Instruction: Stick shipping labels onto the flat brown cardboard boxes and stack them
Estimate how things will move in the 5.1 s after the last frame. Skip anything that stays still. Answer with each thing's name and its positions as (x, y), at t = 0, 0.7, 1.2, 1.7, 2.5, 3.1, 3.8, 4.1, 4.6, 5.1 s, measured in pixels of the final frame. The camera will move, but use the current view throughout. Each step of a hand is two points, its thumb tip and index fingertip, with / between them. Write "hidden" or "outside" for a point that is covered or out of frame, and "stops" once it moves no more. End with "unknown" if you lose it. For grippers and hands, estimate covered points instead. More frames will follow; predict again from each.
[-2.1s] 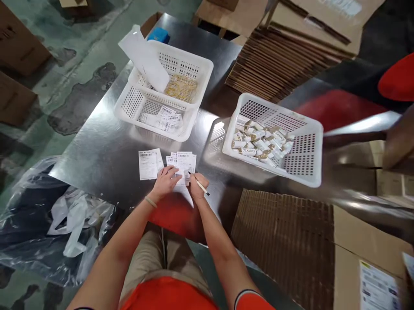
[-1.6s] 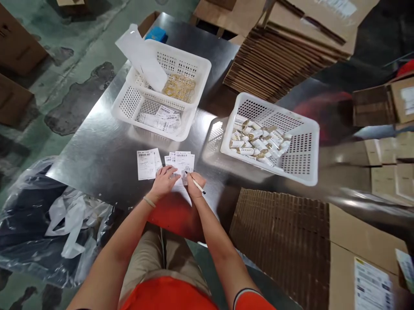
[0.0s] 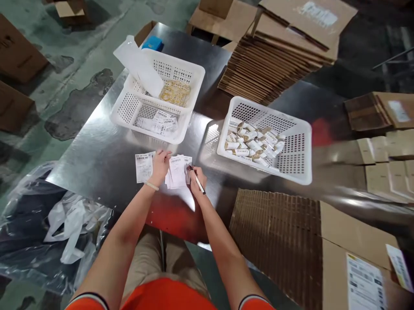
white marker pen with black ends: (199, 183) (202, 182) (211, 188) (201, 187) (197, 186) stops
white shipping label: (177, 169) (170, 164) (152, 166) stops
left hand: (168, 156)/(172, 154) (162, 155)/(163, 153) (162, 171)/(167, 170) (177, 184)/(183, 180) stops
right hand: (191, 169)/(189, 170) (195, 169)/(192, 169) (204, 173)/(202, 180) (192, 175)/(191, 183) (188, 174)/(189, 184) (188, 174)/(189, 183) (189, 175)/(190, 184) stops

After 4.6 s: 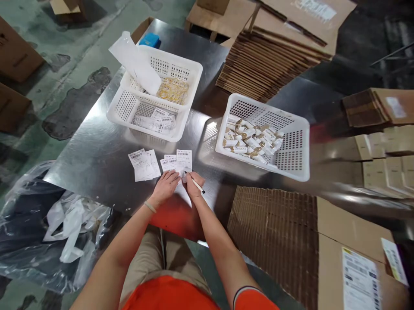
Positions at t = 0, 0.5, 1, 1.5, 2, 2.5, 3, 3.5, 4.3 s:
white marker pen with black ends: (196, 183) (195, 185) (197, 184) (197, 185) (203, 187) (192, 190) (203, 191) stops
white shipping label: (184, 162) (184, 162) (184, 162) (184, 162) (184, 162) (185, 160) (182, 164) (174, 168) (172, 169)
left hand: (176, 182)/(181, 179) (176, 182)/(181, 179) (176, 182)/(181, 179) (176, 182)/(181, 179) (175, 182)/(181, 180) (182, 160)/(177, 150) (178, 162)/(176, 161) (169, 166)/(161, 161) (168, 167)/(159, 163)
right hand: (188, 172)/(189, 182) (188, 174)/(189, 184) (190, 172)/(191, 182) (190, 172)/(192, 184) (194, 175)/(193, 183) (186, 178)/(183, 174) (197, 179)/(197, 180) stops

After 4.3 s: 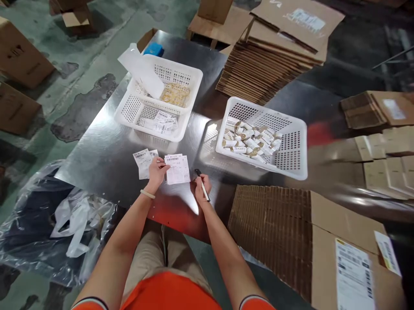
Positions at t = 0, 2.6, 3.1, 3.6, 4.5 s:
white shipping label: (174, 168) (175, 164) (175, 164) (175, 164) (153, 163)
left hand: (170, 166)/(162, 162) (178, 180)/(183, 168) (178, 180)/(183, 168) (181, 180)/(183, 168) (164, 175)/(168, 173)

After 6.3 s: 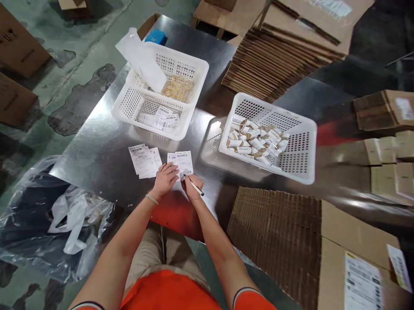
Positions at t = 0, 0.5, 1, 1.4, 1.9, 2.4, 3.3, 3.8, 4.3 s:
white shipping label: (184, 164) (184, 164) (195, 161) stops
white shipping label: hidden hidden (179, 164) (179, 164) (179, 164) (179, 164) (187, 162) (196, 161) (196, 161)
left hand: (177, 176)/(180, 173) (177, 176)/(180, 173) (178, 176)/(178, 163) (177, 178)/(179, 175) (177, 179)/(179, 175) (177, 178)/(179, 175) (169, 177)/(174, 174) (171, 179)/(176, 178) (171, 179)/(176, 179)
right hand: (187, 174)/(187, 185) (188, 175)/(189, 186) (194, 172)/(192, 171) (186, 175)/(186, 185) (186, 174)/(186, 185) (186, 174)/(186, 186) (181, 180)/(180, 174) (182, 175)/(181, 181) (181, 175)/(180, 186)

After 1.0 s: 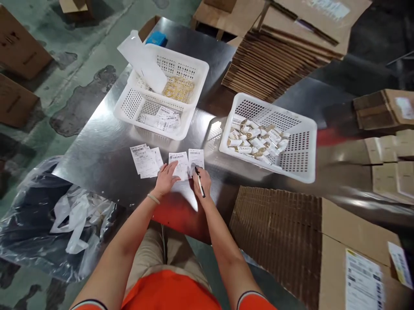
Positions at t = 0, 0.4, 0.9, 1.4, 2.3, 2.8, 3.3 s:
white marker pen with black ends: (200, 183) (197, 188) (194, 187) (193, 186) (189, 190) (193, 187) (189, 187)
white shipping label: (179, 165) (179, 165) (179, 165) (179, 165) (187, 162) (196, 161) (196, 161)
left hand: (179, 176)/(178, 163) (177, 179)/(179, 175) (178, 179)/(180, 175) (177, 179)/(180, 175) (170, 178)/(174, 174) (172, 179)/(176, 179) (172, 179)/(177, 179)
right hand: (194, 172)/(192, 171) (187, 175)/(186, 185) (186, 175)/(187, 185) (186, 174)/(187, 186) (182, 180)/(181, 174) (183, 175)/(182, 181) (182, 175)/(181, 186)

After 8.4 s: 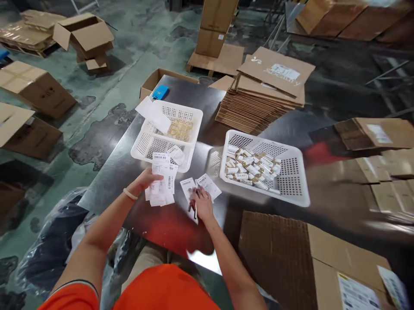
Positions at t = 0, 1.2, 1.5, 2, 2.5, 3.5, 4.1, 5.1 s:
white marker pen with black ends: (195, 207) (207, 218) (211, 221) (201, 219) (201, 219) (200, 220) (205, 221) (195, 221)
bunch of white shipping labels: (163, 175) (181, 199) (181, 199) (181, 198) (181, 198) (181, 198) (179, 203) (181, 200)
left hand: (165, 179)/(166, 174) (177, 211)/(182, 208) (182, 216)/(188, 212) (182, 216)/(189, 212) (183, 216)/(189, 212) (183, 216)/(189, 212) (171, 216)/(177, 212) (179, 222)/(184, 215)

